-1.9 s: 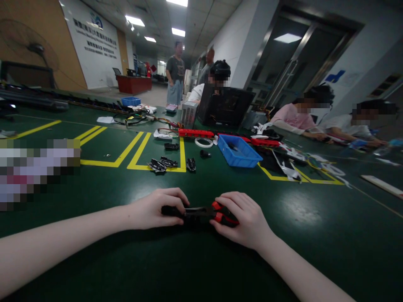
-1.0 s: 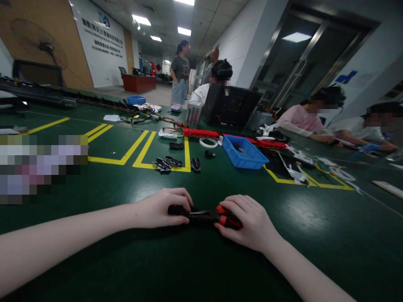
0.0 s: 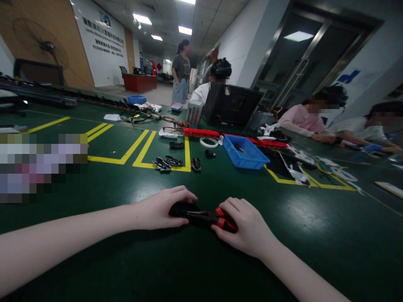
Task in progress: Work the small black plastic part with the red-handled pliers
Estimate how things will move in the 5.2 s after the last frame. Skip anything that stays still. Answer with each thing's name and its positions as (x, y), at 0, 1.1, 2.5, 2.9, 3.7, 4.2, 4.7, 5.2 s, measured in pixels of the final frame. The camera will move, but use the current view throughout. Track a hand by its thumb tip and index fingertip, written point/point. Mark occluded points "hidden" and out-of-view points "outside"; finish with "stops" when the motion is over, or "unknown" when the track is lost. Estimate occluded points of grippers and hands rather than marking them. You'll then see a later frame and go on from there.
left hand: (185, 222)/(198, 202) (190, 229)/(184, 213) (192, 228)/(185, 213) (192, 229)/(185, 213) (191, 228)/(184, 213) (191, 228)/(184, 214) stops
right hand: (215, 225)/(220, 215) (216, 226)/(218, 214) (217, 225)/(216, 210) (216, 225)/(217, 213) (218, 221)/(218, 208) (214, 225)/(213, 208) stops

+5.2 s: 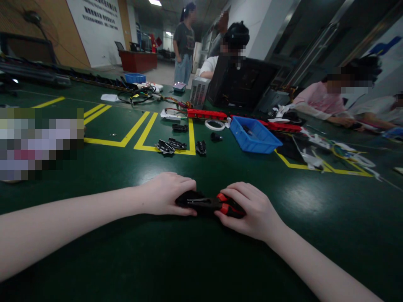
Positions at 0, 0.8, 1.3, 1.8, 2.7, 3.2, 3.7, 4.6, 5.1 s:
red-handled needle-nose pliers: (221, 205) (222, 204) (224, 202) (222, 206) (227, 190) (228, 187) (232, 190) (231, 203) (228, 205)
right hand: (219, 209)/(220, 195) (219, 209)/(221, 194) (222, 207)/(224, 192) (219, 212)/(222, 200) (226, 202)/(228, 179) (235, 198)/(234, 177) (237, 199)/(246, 186) (236, 213)/(239, 191) (232, 216)/(237, 196)

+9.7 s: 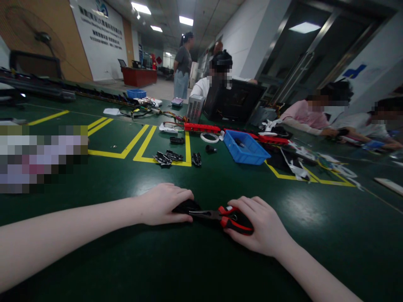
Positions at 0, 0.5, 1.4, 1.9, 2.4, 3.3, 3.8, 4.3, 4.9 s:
red-handled needle-nose pliers: (222, 216) (222, 215) (221, 213) (224, 207) (220, 210) (219, 211) (219, 213) stops
right hand: (227, 225)/(228, 206) (228, 224)/(227, 202) (225, 223)/(225, 202) (229, 218)/(229, 196) (224, 219)/(225, 199) (223, 220)/(225, 200) stops

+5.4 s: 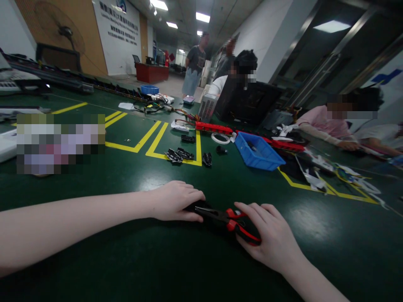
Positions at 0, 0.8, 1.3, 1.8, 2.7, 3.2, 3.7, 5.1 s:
right hand: (240, 227)/(235, 203) (240, 226)/(235, 202) (239, 225)/(233, 202) (238, 224)/(233, 201) (235, 229)/(234, 207) (234, 232)/(234, 206) (231, 227)/(230, 206) (241, 224)/(237, 202)

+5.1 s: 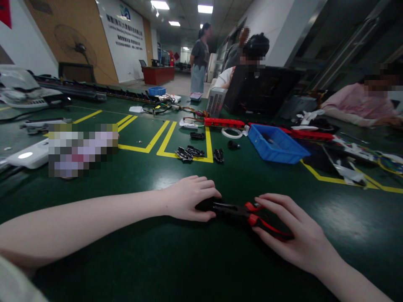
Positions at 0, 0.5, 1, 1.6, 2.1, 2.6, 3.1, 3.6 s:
red-handled needle-nose pliers: (249, 213) (250, 215) (251, 217) (251, 219) (255, 219) (252, 219) (254, 220) (254, 221)
right hand: (260, 224)/(254, 200) (259, 226)/(254, 203) (257, 229)/(253, 205) (278, 235)/(256, 206) (261, 232)/(256, 207) (257, 231)/(254, 206) (261, 229)/(256, 207) (263, 230)/(257, 208)

